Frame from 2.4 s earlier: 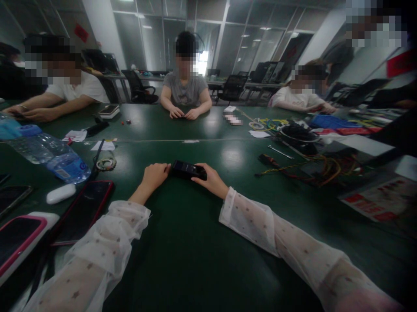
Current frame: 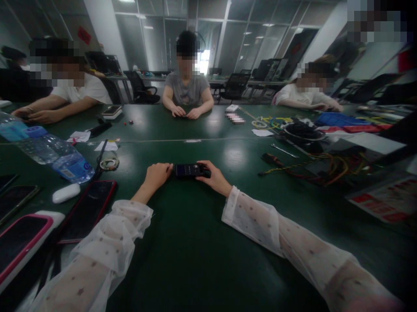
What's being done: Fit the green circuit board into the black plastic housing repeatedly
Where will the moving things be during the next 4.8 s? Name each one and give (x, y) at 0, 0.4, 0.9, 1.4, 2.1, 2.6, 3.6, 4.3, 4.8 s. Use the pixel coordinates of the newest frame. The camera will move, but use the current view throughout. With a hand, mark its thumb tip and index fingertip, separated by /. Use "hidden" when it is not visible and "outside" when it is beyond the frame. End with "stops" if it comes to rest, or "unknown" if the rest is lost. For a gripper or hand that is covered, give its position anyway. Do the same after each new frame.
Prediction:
black plastic housing: (192, 171) (192, 170) (193, 167) (209, 156) (211, 160) (210, 159) (192, 165) (190, 170) (190, 171)
right hand: (197, 178)/(197, 162) (196, 178)/(198, 162) (197, 177)/(199, 163) (210, 164)/(219, 155) (211, 166)/(221, 156) (211, 167)/(219, 158) (198, 175)/(201, 160) (195, 177)/(199, 160) (194, 179)/(196, 163)

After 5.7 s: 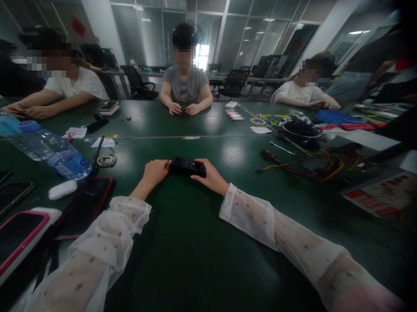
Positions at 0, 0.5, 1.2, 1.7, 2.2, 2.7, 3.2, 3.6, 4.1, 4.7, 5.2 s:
black plastic housing: (188, 167) (189, 167) (199, 151) (204, 156) (205, 158) (206, 157) (205, 158) (197, 152) (190, 161) stops
right hand: (192, 177)/(194, 161) (193, 176)/(195, 162) (203, 163)/(211, 151) (206, 163)/(213, 153) (208, 163)/(216, 151) (207, 163)/(215, 154) (207, 164)/(213, 155) (203, 164)/(209, 151) (196, 171)/(198, 156) stops

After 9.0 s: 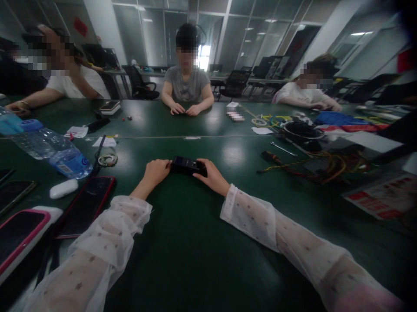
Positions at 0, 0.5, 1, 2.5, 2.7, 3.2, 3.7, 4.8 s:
black plastic housing: (190, 166) (189, 166) (189, 165) (206, 154) (205, 156) (206, 158) (205, 158) (196, 155)
left hand: (171, 163)/(168, 168) (171, 163)/(168, 168) (171, 162)/(168, 168) (172, 163)/(168, 169) (172, 163)/(168, 169) (172, 162)/(167, 169) (170, 158)/(169, 157) (170, 162)/(171, 157)
right hand: (195, 175)/(196, 160) (194, 175)/(196, 159) (195, 172)/(195, 160) (208, 163)/(215, 153) (209, 164)/(215, 154) (208, 163)/(216, 153) (207, 164)/(214, 154) (202, 165)/(207, 151)

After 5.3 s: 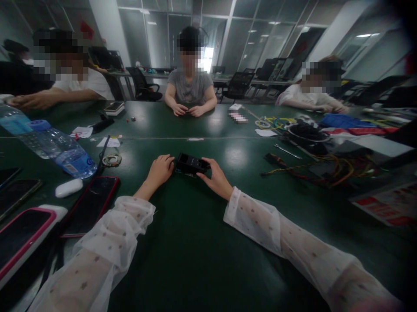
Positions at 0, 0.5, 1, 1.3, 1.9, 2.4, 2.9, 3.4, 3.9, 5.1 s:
left hand: (173, 163)/(175, 158) (173, 163)/(174, 158) (170, 163)/(175, 157) (170, 163)/(177, 160) (172, 164)/(172, 169) stops

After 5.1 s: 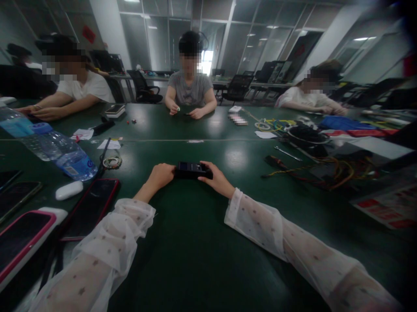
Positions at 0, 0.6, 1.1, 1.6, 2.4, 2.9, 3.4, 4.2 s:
black plastic housing: (194, 171) (194, 170) (201, 159) (210, 162) (211, 162) (202, 157) (195, 168) (194, 169)
right hand: (200, 178)/(200, 163) (200, 177)/(200, 163) (206, 168)/(212, 157) (213, 168)/(220, 158) (210, 168)/(219, 160) (206, 168)/(214, 156) (200, 176)/(202, 162) (199, 180)/(200, 163)

